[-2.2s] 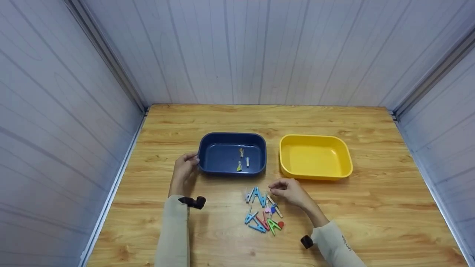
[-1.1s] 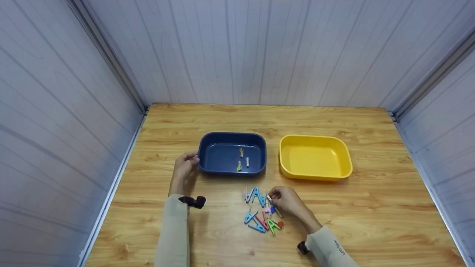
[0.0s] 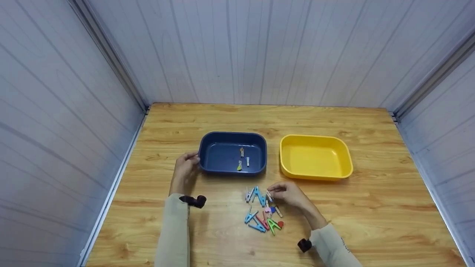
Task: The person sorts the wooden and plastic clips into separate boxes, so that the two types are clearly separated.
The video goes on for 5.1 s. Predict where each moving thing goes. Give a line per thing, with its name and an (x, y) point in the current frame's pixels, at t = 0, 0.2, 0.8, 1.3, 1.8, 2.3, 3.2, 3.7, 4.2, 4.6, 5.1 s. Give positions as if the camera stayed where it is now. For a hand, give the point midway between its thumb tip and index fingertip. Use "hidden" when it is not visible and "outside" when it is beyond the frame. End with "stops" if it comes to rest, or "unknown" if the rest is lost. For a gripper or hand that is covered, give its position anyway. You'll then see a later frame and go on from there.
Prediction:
wooden clip with light blue decoration: (269, 196) (269, 193) (268, 187) (263, 176) (259, 164) (252, 156) (248, 153) (245, 163) stops
right hand: (267, 191) (267, 188) (265, 183) (261, 172) (257, 160) (250, 153) (246, 149) (245, 149) (248, 151) (248, 153) (251, 157)

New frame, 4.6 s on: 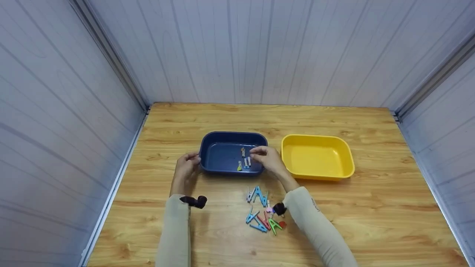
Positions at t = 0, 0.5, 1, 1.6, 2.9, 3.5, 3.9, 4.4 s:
right hand: (249, 153) (252, 157) (261, 164) (272, 178) (277, 202) stops

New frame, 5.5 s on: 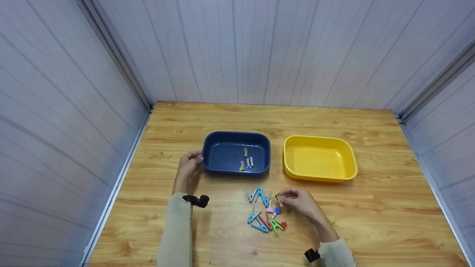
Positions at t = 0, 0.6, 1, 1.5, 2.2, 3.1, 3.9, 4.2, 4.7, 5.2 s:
wooden clip with dark green decoration: (279, 200) (277, 196) (275, 193) (269, 185) (261, 171) (249, 158) (245, 154) (246, 153) (235, 157) (235, 157)
right hand: (278, 196) (276, 192) (273, 189) (268, 181) (259, 166) (248, 154) (243, 150) stops

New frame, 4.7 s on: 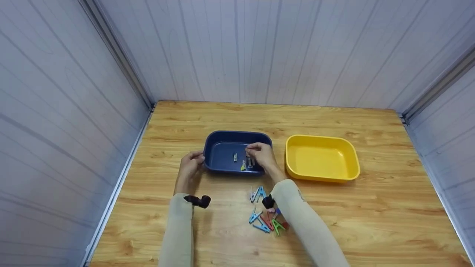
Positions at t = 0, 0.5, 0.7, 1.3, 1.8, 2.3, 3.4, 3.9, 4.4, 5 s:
right hand: (245, 148) (245, 149) (247, 149) (248, 153) (253, 160) (261, 170) (271, 194) (273, 201) (274, 209) (273, 211)

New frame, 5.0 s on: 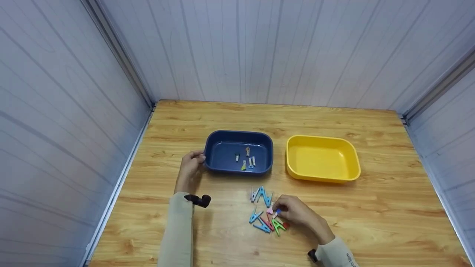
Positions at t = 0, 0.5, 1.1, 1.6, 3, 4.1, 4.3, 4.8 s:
wooden clip with blue heart: (277, 213) (278, 213) (277, 203) (276, 197) (267, 171) (255, 151) (253, 151) (243, 158)
right hand: (273, 211) (275, 211) (274, 201) (274, 194) (267, 170) (256, 151) stops

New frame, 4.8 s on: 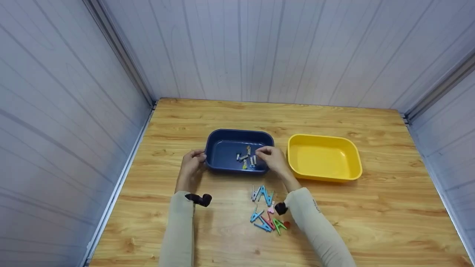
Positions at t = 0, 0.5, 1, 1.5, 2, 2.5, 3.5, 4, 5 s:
right hand: (254, 151) (255, 152) (257, 154) (262, 161) (263, 175) (267, 191) (267, 205) (267, 203) (269, 207)

